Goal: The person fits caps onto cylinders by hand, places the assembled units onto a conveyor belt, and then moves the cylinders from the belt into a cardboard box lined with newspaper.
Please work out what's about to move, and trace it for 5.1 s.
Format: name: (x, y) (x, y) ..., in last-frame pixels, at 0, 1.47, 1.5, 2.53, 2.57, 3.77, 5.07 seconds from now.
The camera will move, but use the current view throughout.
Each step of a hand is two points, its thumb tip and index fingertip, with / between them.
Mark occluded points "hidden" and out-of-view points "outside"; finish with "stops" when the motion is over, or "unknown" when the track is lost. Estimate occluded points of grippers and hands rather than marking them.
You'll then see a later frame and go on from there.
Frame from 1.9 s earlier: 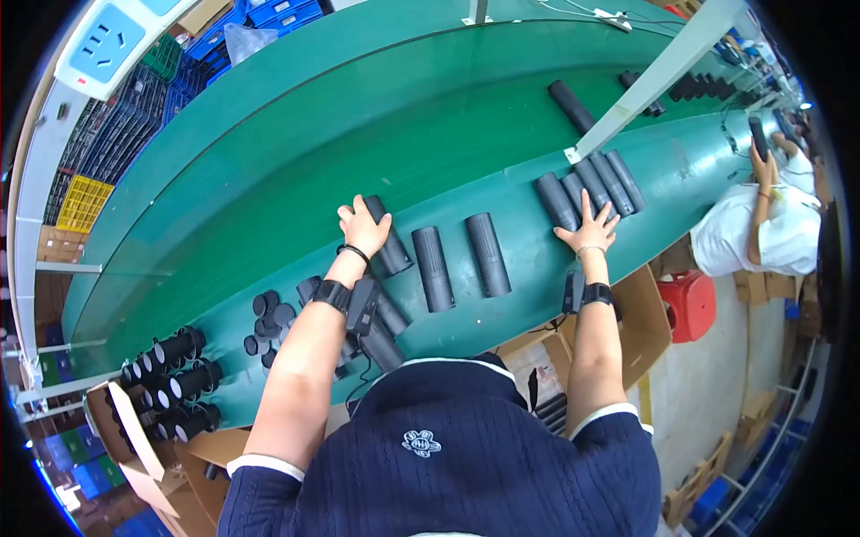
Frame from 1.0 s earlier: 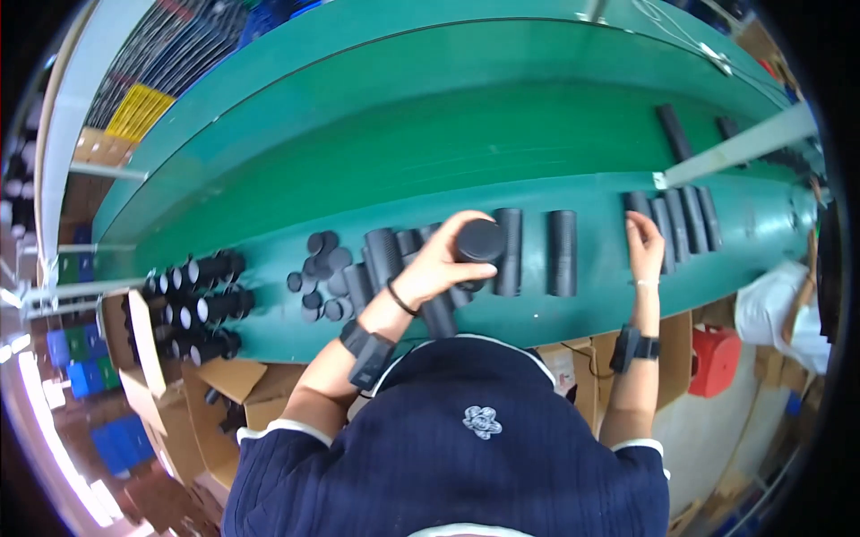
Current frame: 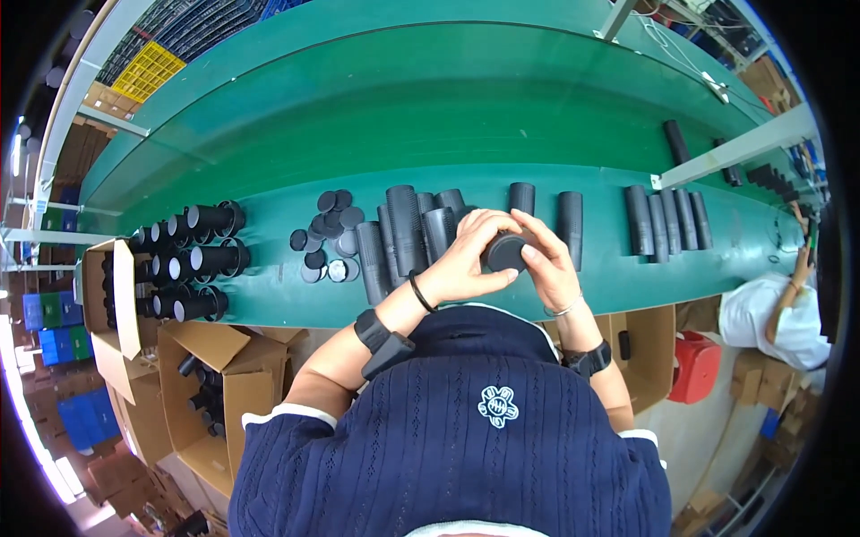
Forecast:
black ribbed cylinder: (507, 254) (517, 114) (513, 111) (553, 106) stops
black ribbed cylinder: (521, 200) (521, 200) (521, 200) (513, 229) (513, 229) (521, 103) (521, 103)
black ribbed cylinder: (439, 234) (439, 234) (439, 234) (439, 234) (439, 234) (490, 242) (531, 218)
black ribbed cylinder: (453, 204) (453, 204) (453, 204) (453, 204) (453, 204) (453, 204) (485, 248)
left hand: (514, 276)/(518, 231) (408, 205)/(416, 197) (408, 206)/(415, 198) (516, 239)/(516, 210) (518, 238)/(516, 211) (487, 256)/(482, 210) (499, 273)/(501, 238)
right hand: (524, 252)/(518, 212) (525, 145)/(546, 124) (523, 146)/(548, 124) (530, 225)/(520, 210) (529, 225)/(519, 210) (502, 259)/(491, 226) (501, 247)/(496, 219)

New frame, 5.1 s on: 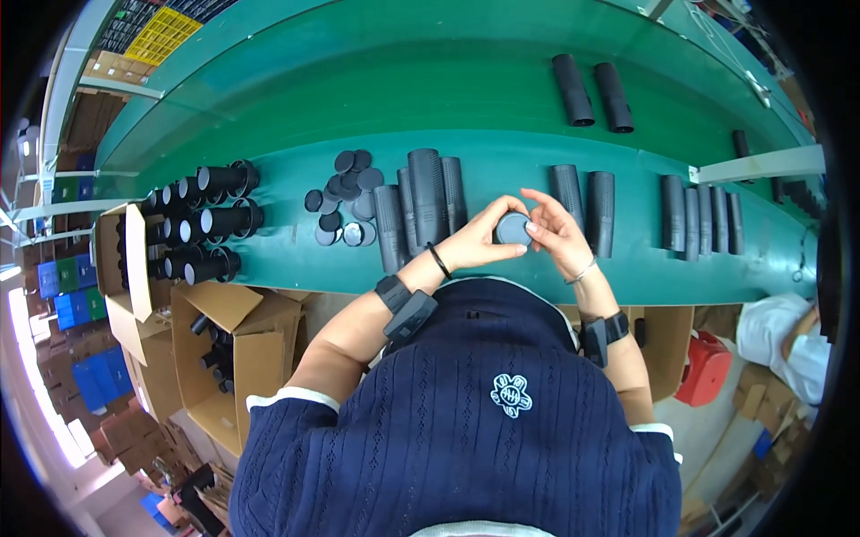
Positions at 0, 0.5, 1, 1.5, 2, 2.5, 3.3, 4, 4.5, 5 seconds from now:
black ribbed cylinder: (567, 196) (567, 196) (567, 196) (523, 207) (516, 207) (501, 193) (484, 56) stops
black ribbed cylinder: (512, 231) (480, 167) (542, 57) stops
black ribbed cylinder: (427, 196) (427, 196) (427, 196) (427, 196) (427, 196) (427, 196) (478, 197) (490, 192) (455, 78) (490, 63)
black ribbed cylinder: (453, 193) (453, 193) (453, 193) (453, 193) (453, 193) (453, 193) (453, 193) (453, 193) (456, 212) (479, 208)
left hand: (524, 253)/(528, 214) (448, 149)/(446, 135) (453, 178)/(458, 171) (533, 228)/(528, 184) (522, 217)/(524, 189) (504, 195)/(492, 155) (496, 222)/(494, 175) (480, 175)/(490, 160) (482, 208)/(472, 173) (502, 236)/(499, 197)
right hand: (528, 225)/(525, 194) (496, 211)/(508, 153) (543, 130)/(558, 92) (553, 206)/(547, 175) (527, 210)/(525, 182) (512, 236)/(524, 183) (514, 185)/(493, 168) (509, 228)/(512, 179) (477, 98)/(488, 78) (502, 203)/(493, 192)

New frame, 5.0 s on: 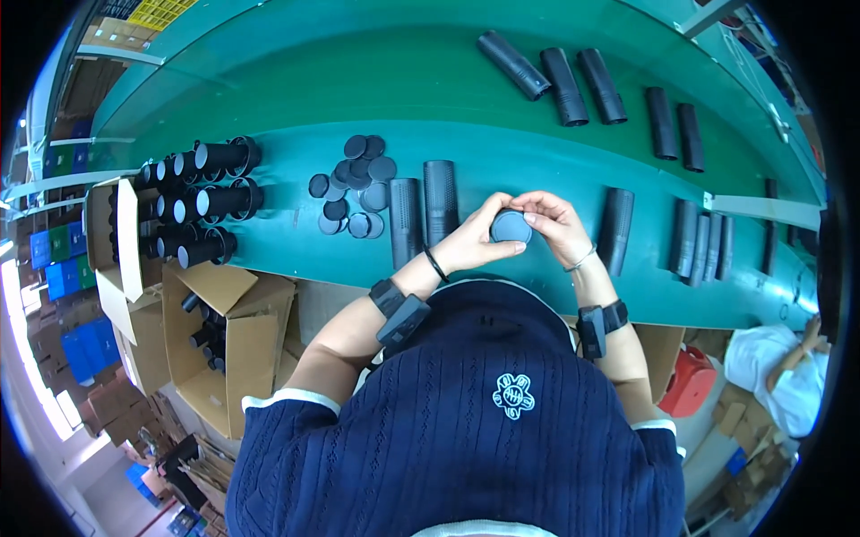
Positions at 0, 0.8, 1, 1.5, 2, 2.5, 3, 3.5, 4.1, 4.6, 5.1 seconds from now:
black ribbed cylinder: (614, 231) (614, 231) (614, 231) (614, 231) (614, 231) (614, 231) (614, 231) (594, 231) (572, 231) (518, 238) (516, 252)
black ribbed cylinder: (509, 228) (460, 65) (474, 69) (561, 87) stops
black ribbed cylinder: (441, 201) (456, 203) (463, 195) (486, 212) (656, 218) (664, 241) stops
black ribbed cylinder: (406, 222) (406, 222) (406, 222) (406, 222) (408, 226) (489, 230) (509, 243) (601, 224) (639, 252) stops
left hand: (522, 250)/(523, 209) (471, 206)/(450, 154) (476, 223)/(471, 172) (449, 178)/(479, 167) (427, 208)/(396, 168) (496, 253)/(495, 202) (514, 261)/(516, 214) (514, 222)/(508, 185) (529, 227)/(528, 204) (527, 261)/(528, 214) (532, 278)/(528, 230)
right hand: (526, 216)/(517, 203) (470, 101)/(482, 60) (482, 101)/(481, 87) (500, 262)/(507, 200) (638, 240)/(668, 230) (536, 224)/(523, 208) (531, 228)/(521, 211) (591, 241)/(620, 210) (573, 249)/(589, 215) (543, 233)/(535, 212) (539, 240)/(536, 232)

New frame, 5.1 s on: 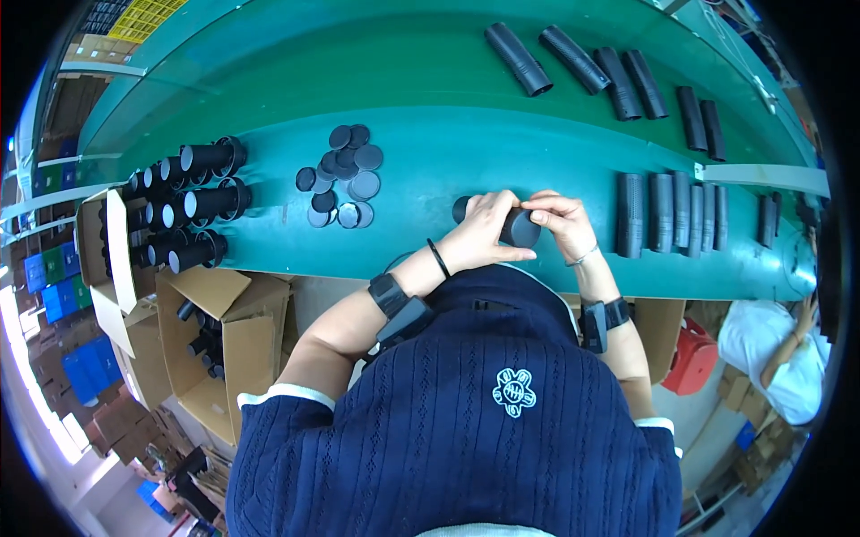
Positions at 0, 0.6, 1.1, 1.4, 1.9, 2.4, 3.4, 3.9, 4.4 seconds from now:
black ribbed cylinder: (511, 224) (545, 225) (530, 215) (530, 220) (580, 207) (617, 202) (669, 209) (673, 207) (677, 201)
black ribbed cylinder: (660, 212) (660, 212) (660, 212) (660, 212) (660, 212) (664, 211) (685, 221) (692, 213) (692, 213)
black ribbed cylinder: (629, 215) (629, 215) (629, 215) (629, 215) (648, 202) (658, 215) (675, 222) (687, 221) hidden
row of black cylinders: (700, 216) (700, 216) (700, 216) (700, 216) (700, 216) (710, 222) (723, 224) stops
left hand: (529, 253)/(522, 205) (546, 249)/(550, 192) (529, 238)/(532, 193) (529, 239)/(532, 199) (581, 206)/(556, 190) (626, 207)/(603, 181) (677, 220)/(659, 187) (678, 217)/(654, 182) (613, 250)/(611, 246)
right hand: (533, 214)/(530, 206) (524, 234)/(536, 189) (522, 239)/(539, 190) (522, 240)/(543, 193) (618, 232)/(655, 204) (635, 226)/(671, 213) (729, 246)/(741, 237) (741, 261)/(752, 258) (535, 350)/(534, 344)

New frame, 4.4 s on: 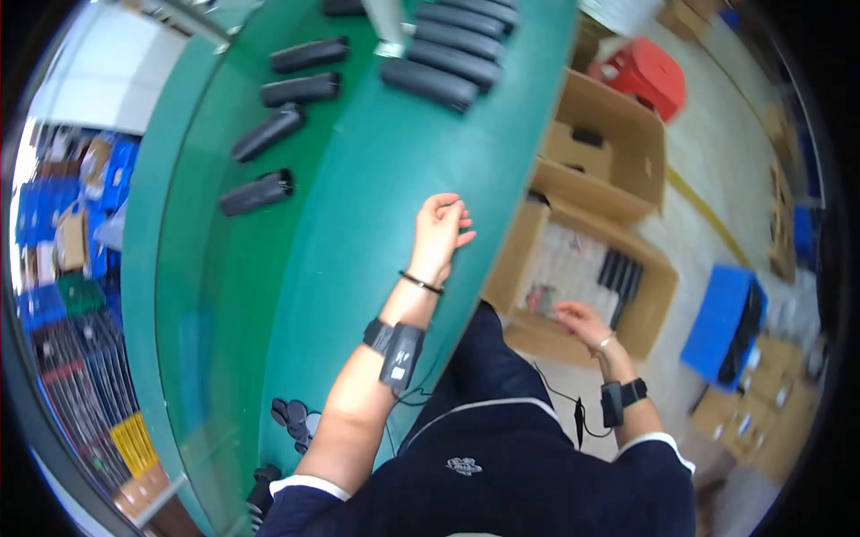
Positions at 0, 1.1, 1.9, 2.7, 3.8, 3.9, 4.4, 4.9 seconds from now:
black ribbed cylinder: hidden (627, 268) (610, 280) (406, 388) (362, 333) (350, 359) (381, 336) (390, 302)
black ribbed cylinder: hidden (617, 265) (608, 265) (369, 366) (333, 346) stops
black ribbed cylinder: hidden (615, 261) (602, 263) (374, 391) (330, 362) stops
black ribbed cylinder: hidden (605, 256) (594, 274) (377, 409) (342, 389) stops
left hand: (461, 202)/(460, 198) (596, 265)/(589, 262) (598, 280)/(594, 272) (382, 408)/(385, 378) (366, 378)/(319, 363) (363, 376)/(324, 347) (420, 340)/(388, 317) (377, 310)/(367, 280)
right hand: (560, 313)/(554, 309) (622, 280)/(624, 277) (605, 291)/(602, 277) (420, 396)/(384, 342) (393, 344)/(352, 313) (389, 352)/(343, 329) (401, 325)/(371, 313) (431, 304)/(380, 268)

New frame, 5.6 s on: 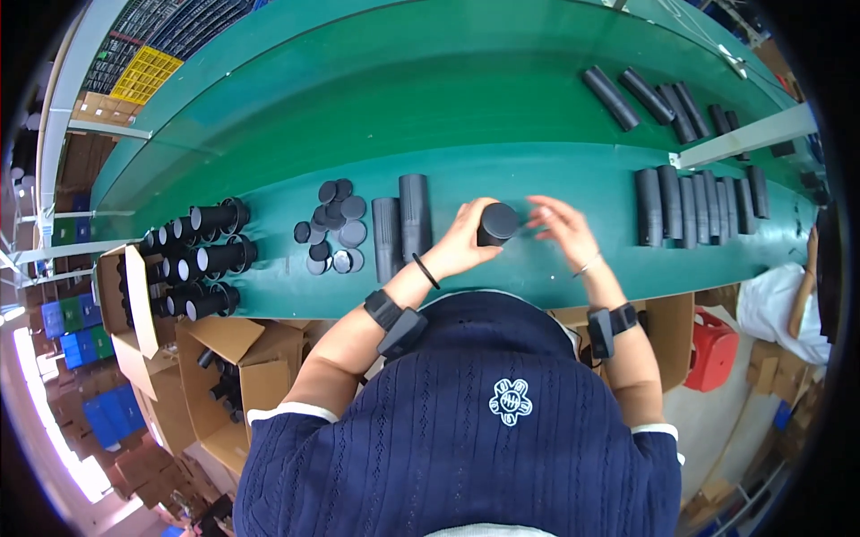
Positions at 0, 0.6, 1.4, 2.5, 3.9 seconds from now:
black ribbed cylinder: (496, 226) (508, 236) (514, 240) (453, 269) (339, 269)
round black cap: (500, 220) (513, 221) (519, 239) (471, 256) (394, 208)
left hand: (500, 249)/(498, 203) (510, 226)/(515, 201) (515, 259)/(515, 214) (465, 291)/(453, 258) (371, 274)/(365, 225)
right hand: (548, 210)/(541, 198) (532, 214)/(517, 200) (511, 267)/(517, 211) (474, 260)/(453, 244) (404, 217)/(413, 221)

